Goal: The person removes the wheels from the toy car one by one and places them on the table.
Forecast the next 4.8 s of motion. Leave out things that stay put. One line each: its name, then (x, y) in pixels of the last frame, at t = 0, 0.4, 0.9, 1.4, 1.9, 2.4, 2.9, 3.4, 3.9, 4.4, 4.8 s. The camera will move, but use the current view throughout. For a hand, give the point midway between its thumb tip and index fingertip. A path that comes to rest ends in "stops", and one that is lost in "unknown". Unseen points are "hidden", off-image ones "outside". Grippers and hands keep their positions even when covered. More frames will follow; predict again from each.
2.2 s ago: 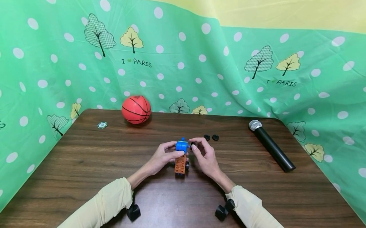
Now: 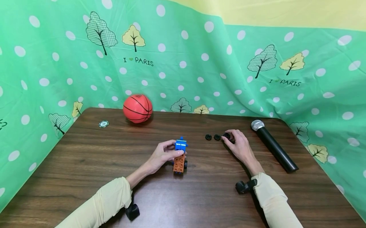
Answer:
blue and orange toy car: (180, 156) (180, 156) (180, 156) (180, 155) (180, 154) (179, 152) (177, 151) (182, 145) stops
left hand: (188, 150) (188, 150) (188, 150) (188, 150) (188, 146) (187, 144) (185, 143) (187, 145) stops
right hand: (231, 136) (231, 136) (230, 137) (231, 137) (230, 136) (193, 156) (187, 157) (192, 150) (192, 149) (192, 150) (193, 153)

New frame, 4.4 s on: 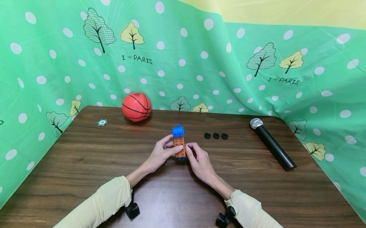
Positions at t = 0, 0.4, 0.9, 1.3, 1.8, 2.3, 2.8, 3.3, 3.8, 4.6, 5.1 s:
small black toy wheel: hidden hidden hidden hidden hidden (188, 153) (190, 151) (193, 149) (199, 148) (220, 145) (229, 142)
right hand: (191, 148) (192, 151) (191, 150) (193, 152) (193, 153) (192, 152) (196, 147) (200, 147) (203, 147) (224, 144) (234, 141)

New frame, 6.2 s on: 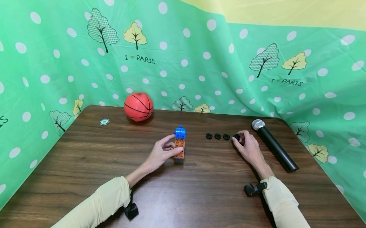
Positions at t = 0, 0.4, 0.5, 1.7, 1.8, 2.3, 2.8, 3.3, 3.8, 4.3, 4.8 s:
blue and orange toy car: (180, 144) (180, 145) (180, 145) (181, 146) (182, 148) (184, 157) (187, 154) (185, 156) (183, 156) (180, 149) (179, 143)
left hand: (184, 142) (184, 143) (185, 143) (185, 144) (187, 145) (190, 155) (185, 150) (179, 156) (176, 156) (174, 147) (175, 142)
right hand: (242, 137) (241, 137) (241, 137) (226, 137) (218, 139) (198, 154) (202, 157) (201, 159) (199, 159) (196, 150) (195, 144)

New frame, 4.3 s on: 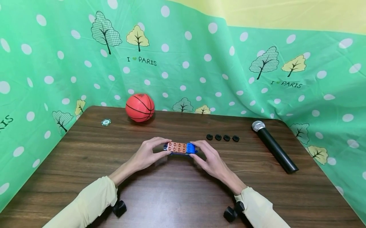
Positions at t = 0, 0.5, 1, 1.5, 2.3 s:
right hand: (196, 150) (195, 144) stops

